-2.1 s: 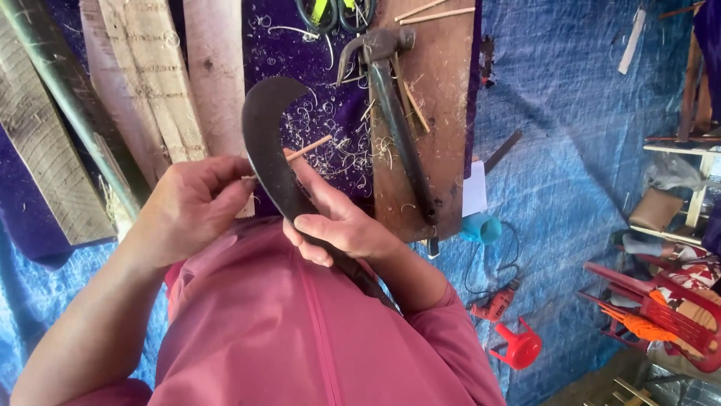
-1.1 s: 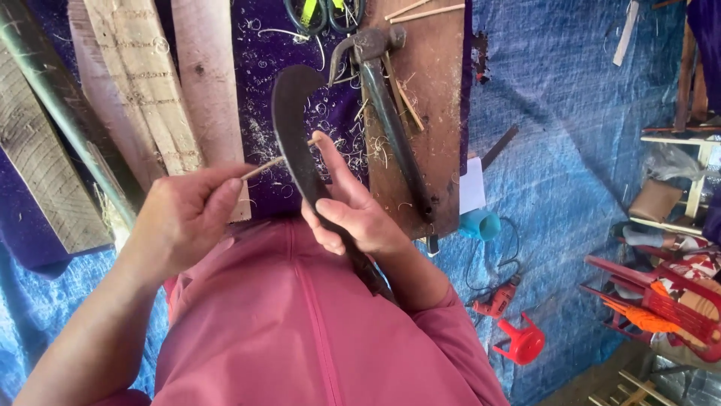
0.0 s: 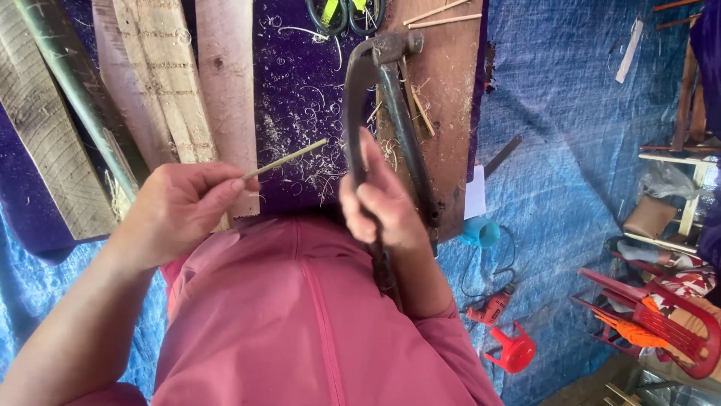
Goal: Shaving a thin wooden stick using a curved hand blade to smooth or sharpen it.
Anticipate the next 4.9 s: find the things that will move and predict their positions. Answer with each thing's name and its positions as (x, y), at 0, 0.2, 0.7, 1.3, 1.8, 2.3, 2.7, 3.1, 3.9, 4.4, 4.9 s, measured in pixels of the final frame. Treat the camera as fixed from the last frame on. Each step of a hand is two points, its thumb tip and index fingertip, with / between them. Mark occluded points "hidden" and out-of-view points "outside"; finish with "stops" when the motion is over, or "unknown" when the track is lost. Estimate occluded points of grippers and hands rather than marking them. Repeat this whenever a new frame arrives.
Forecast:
curved dark hand blade: (357, 167) (287, 198) (290, 191) (312, 184) (349, 168) (343, 167) (304, 181) (356, 169) (372, 170) (306, 179) (290, 178)
thin rounded wooden stick: (282, 161) (302, 161) (304, 157) (308, 145) (297, 164) (293, 164) (313, 152) (308, 161) (323, 146) (331, 140) (307, 138)
left hand: (240, 184)/(256, 187) (269, 186)/(285, 183) (262, 186)/(276, 174) (260, 170)/(268, 156) (250, 182)/(270, 174) (248, 178)/(266, 171) (266, 172)/(280, 162) (280, 167)/(282, 161) (305, 147)/(312, 141) (281, 157)/(289, 162) (254, 160)/(269, 167)
right hand: (359, 190)/(350, 128) (301, 233)/(288, 153) (304, 226)/(293, 148) (321, 211)/(313, 137) (353, 185)/(345, 131) (346, 188)/(341, 128) (317, 205)/(298, 148) (366, 200)/(330, 150) (377, 182)/(361, 132) (318, 199)/(304, 134) (306, 202)/(284, 141)

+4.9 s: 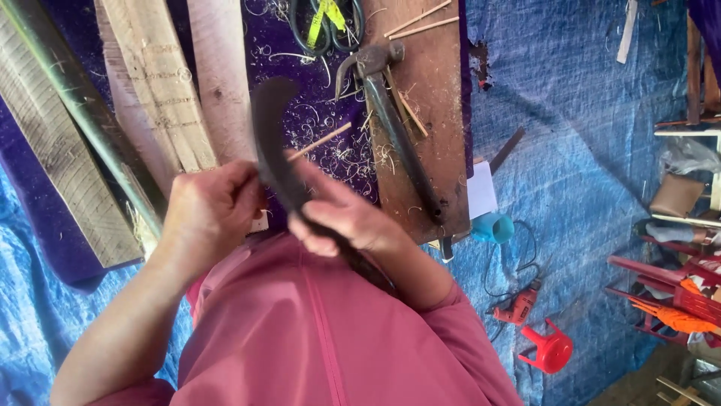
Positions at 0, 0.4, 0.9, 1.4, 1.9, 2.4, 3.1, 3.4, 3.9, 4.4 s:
curved dark hand blade: (290, 189) (327, 174) (272, 203) (297, 182) (264, 199) (272, 195) (297, 175) (272, 196) (265, 197) (272, 201)
thin rounded wooden stick: (302, 151) (278, 153) (285, 161) (285, 161) (279, 159) (292, 157) (269, 170) (284, 155) (281, 163) (278, 166)
left hand: (255, 177)/(270, 182) (243, 181)/(251, 174) (235, 194)/(239, 199) (246, 187)/(250, 187) (233, 191)/(238, 207) (246, 181)/(252, 201) (223, 194)/(236, 204) (239, 182)/(246, 203) (233, 186)/(236, 217) (234, 194)/(235, 224)
right hand: (306, 210)/(280, 156) (334, 184)/(323, 130) (288, 219)/(262, 162) (310, 197)/(284, 149) (281, 212)/(257, 162) (291, 211)/(257, 171) (312, 193)/(290, 146) (288, 212)/(264, 154) (284, 217)/(255, 156) (286, 216)/(261, 153)

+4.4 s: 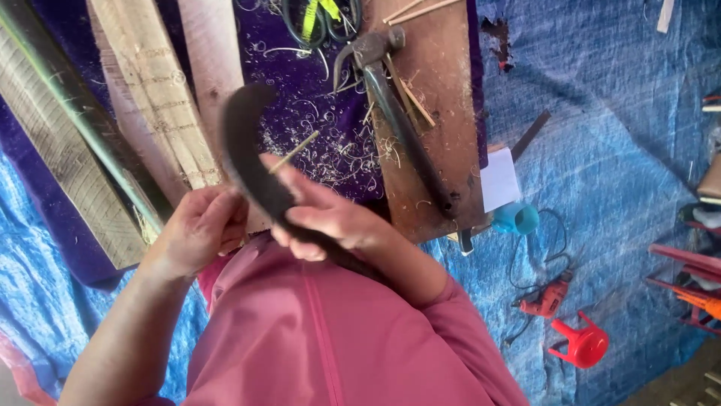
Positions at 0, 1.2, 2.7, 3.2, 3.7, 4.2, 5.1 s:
curved dark hand blade: (272, 200) (290, 175) (270, 190) (289, 178) (297, 176) (317, 166) (275, 190)
thin rounded wooden stick: (281, 164) (291, 152) (274, 148) (260, 159) (256, 158) (261, 168) (279, 150)
left hand: (238, 193)/(240, 223) (240, 190)/(261, 181) (236, 190)/(248, 176) (228, 190)/(249, 181) (212, 189)/(241, 189) (213, 187)/(239, 201) (252, 188)/(265, 185)
right hand: (286, 215)/(259, 152) (303, 193)/(280, 145) (288, 206)/(264, 150) (302, 190)/(282, 140) (308, 187)/(289, 133) (325, 178)/(311, 127) (291, 204)/(266, 151)

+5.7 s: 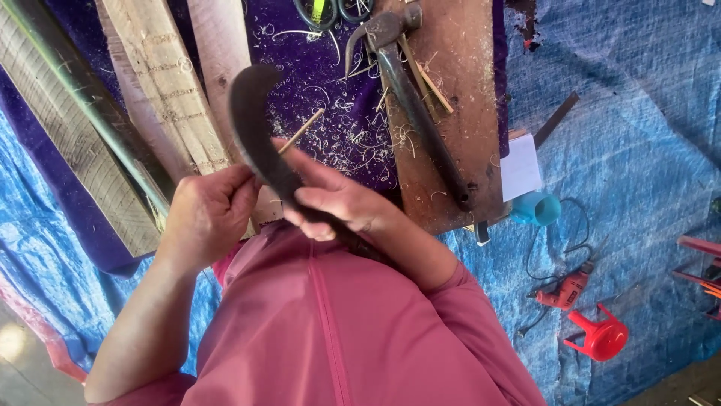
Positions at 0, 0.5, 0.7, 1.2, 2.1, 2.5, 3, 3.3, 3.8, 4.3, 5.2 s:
curved dark hand blade: (281, 180) (291, 175) (310, 155) (340, 140) (303, 176) (311, 166) (305, 167) (324, 149) (342, 155) (351, 139) (483, 169)
thin rounded wooden stick: (286, 147) (285, 136) (278, 157) (281, 170) (316, 127) (312, 133) (309, 131) (298, 150) (289, 140) (277, 143) outside
left hand: (256, 179)/(266, 178) (250, 178)/(266, 167) (244, 192)/(261, 181) (241, 202)/(263, 198) (289, 153)/(302, 165) (272, 174)/(287, 163) (264, 171)/(286, 162) (263, 181)/(285, 169) (243, 175)/(265, 150) (229, 179)/(255, 163) outside
right hand: (296, 197)/(267, 141) (303, 186)/(277, 130) (323, 166)/(305, 119) (349, 147)/(336, 103) (314, 194)/(297, 130) (321, 180)/(300, 132) (318, 184)/(306, 118) (333, 165)/(312, 122) (351, 167)/(339, 110) (361, 154)/(346, 104) (478, 195)/(481, 152)

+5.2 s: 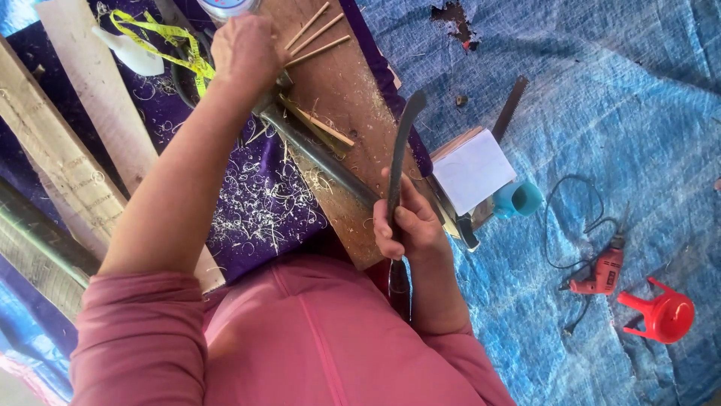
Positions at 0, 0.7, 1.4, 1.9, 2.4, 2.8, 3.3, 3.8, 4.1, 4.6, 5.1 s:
curved dark hand blade: (394, 186) (406, 191) (392, 199) (316, 210) (207, 272) (274, 233) (212, 280) (221, 267) (228, 262) (256, 247) (210, 280)
flat bamboo strip with green side: (318, 132) (318, 132) (321, 131) (248, 176) (208, 240) (188, 262) (223, 256) (212, 253) (210, 246) (198, 258) (225, 251)
left hand: (284, 54)/(276, 45) (294, 113)/(301, 121) (317, 126)/(296, 123) (248, 196)/(248, 186) (197, 255)/(203, 275) (161, 297)/(186, 269) (200, 280)/(210, 295) (186, 282)/(209, 258) (182, 276)/(205, 253) (171, 287)/(192, 259) (206, 274)/(205, 302)
right hand: (398, 211)/(387, 171) (410, 207)/(397, 165) (396, 206)/(377, 164) (326, 230)/(300, 197) (230, 294)/(215, 227) (282, 248)/(270, 196) (241, 302)/(216, 249) (244, 287)/(239, 215) (242, 282)/(235, 216) (269, 269)/(257, 209) (239, 305)/(219, 243)

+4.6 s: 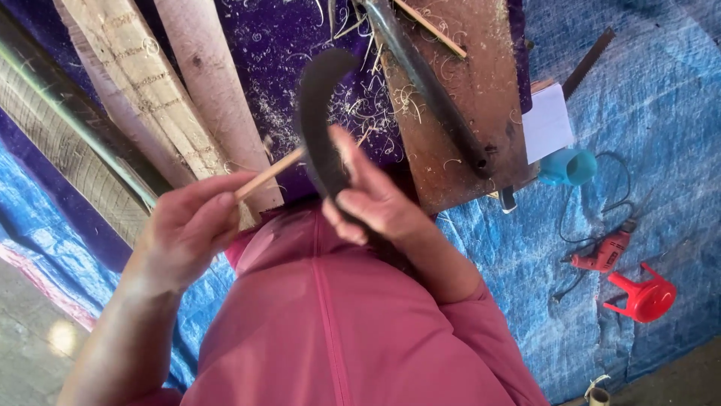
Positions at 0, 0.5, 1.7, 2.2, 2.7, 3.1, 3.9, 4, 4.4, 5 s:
curved dark hand blade: (328, 171) (272, 201) (344, 173) (351, 174) (280, 200) (283, 197) (272, 199) stops
flat bamboo strip with green side: (270, 173) (297, 170) (273, 182) (266, 186) (303, 167) (300, 165) (299, 174) stops
left hand: (230, 202)/(254, 174) (268, 193)/(264, 224) (244, 214)/(254, 200) (246, 206)/(264, 192) (290, 189)/(294, 214) (269, 193)/(285, 190) (285, 195)/(311, 194) (276, 199)/(295, 201) (274, 200)/(295, 200) (275, 207)/(286, 217)
right hand: (341, 199)/(333, 126) (304, 234)/(284, 160) (352, 197)/(343, 130) (355, 195)/(347, 128) (308, 235)/(290, 164) (315, 227)/(298, 150) (302, 232)/(283, 160) (306, 236)/(284, 168) stops

